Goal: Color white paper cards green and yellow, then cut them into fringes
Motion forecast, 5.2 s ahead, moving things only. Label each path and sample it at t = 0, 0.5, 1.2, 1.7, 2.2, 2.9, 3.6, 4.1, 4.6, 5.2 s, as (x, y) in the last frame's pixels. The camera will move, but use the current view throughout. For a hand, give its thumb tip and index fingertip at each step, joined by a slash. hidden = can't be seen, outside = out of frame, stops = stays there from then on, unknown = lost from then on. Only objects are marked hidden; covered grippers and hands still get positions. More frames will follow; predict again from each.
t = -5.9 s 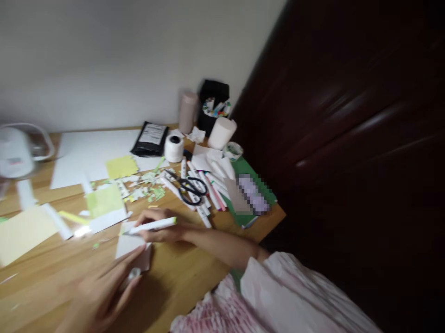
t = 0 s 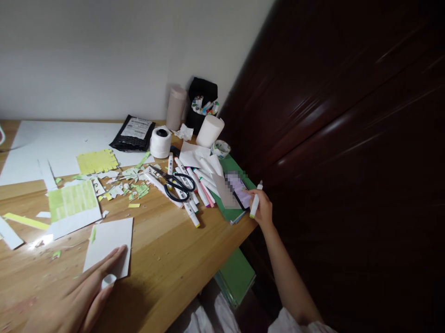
white marker with yellow-green end: (256, 201) (256, 199) (251, 189) (224, 238) (216, 224) (207, 201) (208, 202) (210, 205) (202, 212) (210, 201)
black smartphone: (238, 190) (238, 190) (236, 186) (203, 230) (205, 213) (201, 213) (201, 212) (194, 221) (184, 225) (200, 217)
white paper card with green edge: (110, 247) (110, 247) (110, 247) (110, 247) (110, 247) (110, 247) (99, 265) (84, 283) (71, 287) (71, 287)
white marker cap: hidden hidden (112, 280) (113, 289) (114, 290) (115, 289) (119, 291) (129, 295) (125, 301) (125, 300)
right hand: (251, 199)/(248, 193) (250, 195)/(251, 189) (236, 196)/(248, 188) (202, 246)/(218, 227) (200, 226)/(217, 211) (191, 206)/(208, 193) (192, 205)/(209, 193) (188, 210)/(206, 197) (179, 213)/(199, 195) (190, 209)/(211, 193)

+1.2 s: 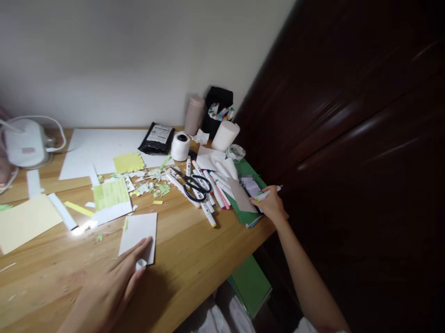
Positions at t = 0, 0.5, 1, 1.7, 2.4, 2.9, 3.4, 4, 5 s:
white marker with yellow-green end: (267, 193) (240, 238) (232, 225) (223, 202) (224, 203) (226, 206) (220, 211) (226, 202) (240, 217)
black smartphone: (252, 190) (221, 228) (221, 212) (218, 212) (218, 212) (213, 219) (205, 221) (218, 216) (215, 216)
white paper card with green edge: (138, 238) (138, 238) (138, 238) (138, 238) (131, 249) (122, 262) (115, 263) stops
white marker cap: (141, 265) (143, 271) (144, 272) (144, 272) (147, 274) (155, 280) (152, 284) stops
left hand: (139, 271)/(147, 243) (144, 274)/(152, 247) (145, 275)/(151, 246) (146, 275)/(151, 250) (146, 277)/(148, 268) (156, 283)/(151, 271) (153, 287)/(150, 271) stops
right hand: (251, 199)/(264, 192) (219, 243)/(235, 227) (216, 226)/(232, 212) (208, 206)/(224, 194) (209, 205)/(225, 194) (205, 208)/(223, 198) (198, 211)/(217, 195) (207, 208)/(226, 194) (227, 210)/(233, 205)

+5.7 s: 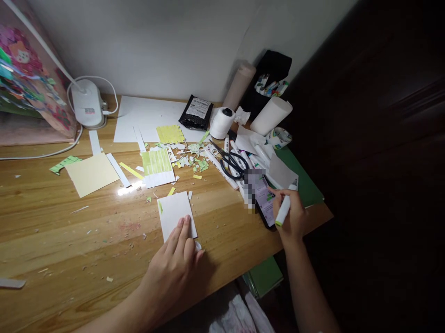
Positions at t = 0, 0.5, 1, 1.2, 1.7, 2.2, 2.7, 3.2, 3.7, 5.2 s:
white marker with yellow-green end: (284, 207) (284, 206) (296, 209) (286, 200) (210, 204) (209, 206) (210, 207) (210, 209) (212, 219) (212, 228)
white marker cap: (197, 246) (197, 246) (198, 246) (198, 248) (202, 258) stops
left hand: (200, 250)/(194, 234) (200, 249)/(195, 234) (201, 249)/(194, 236) (201, 252)/(196, 239) (201, 259)/(198, 245) (205, 261)/(197, 251) stops
right hand: (278, 195)/(275, 193) (274, 195)/(274, 191) (288, 194)/(287, 193) (282, 188)/(268, 172) (189, 206)/(191, 201) (189, 208)/(192, 204) (189, 210)/(191, 206) (191, 213)/(192, 209) (193, 219)/(190, 213) (193, 228)/(189, 225)

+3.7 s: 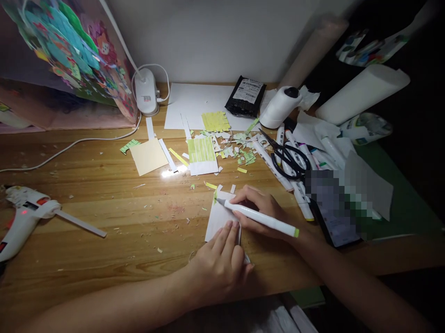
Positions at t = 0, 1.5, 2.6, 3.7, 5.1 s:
white marker with yellow-green end: (260, 218) (260, 229) (258, 227) (366, 295) (378, 291)
left hand: (251, 263)/(239, 251) (252, 264)/(240, 248) (254, 271)/(237, 254) (250, 265)/(235, 255) (252, 268)/(236, 255)
right hand: (237, 214)/(234, 207) (236, 223)/(233, 219) (232, 225)/(231, 221) (334, 259)/(337, 257) (364, 262)/(365, 254)

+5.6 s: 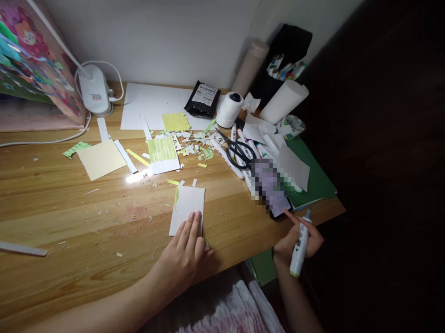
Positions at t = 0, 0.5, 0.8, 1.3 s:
white marker cap: hidden hidden (206, 246) (203, 237)
left hand: (210, 248)/(199, 243) (209, 247)/(199, 244) (208, 247)/(200, 242) (203, 238)/(202, 229)

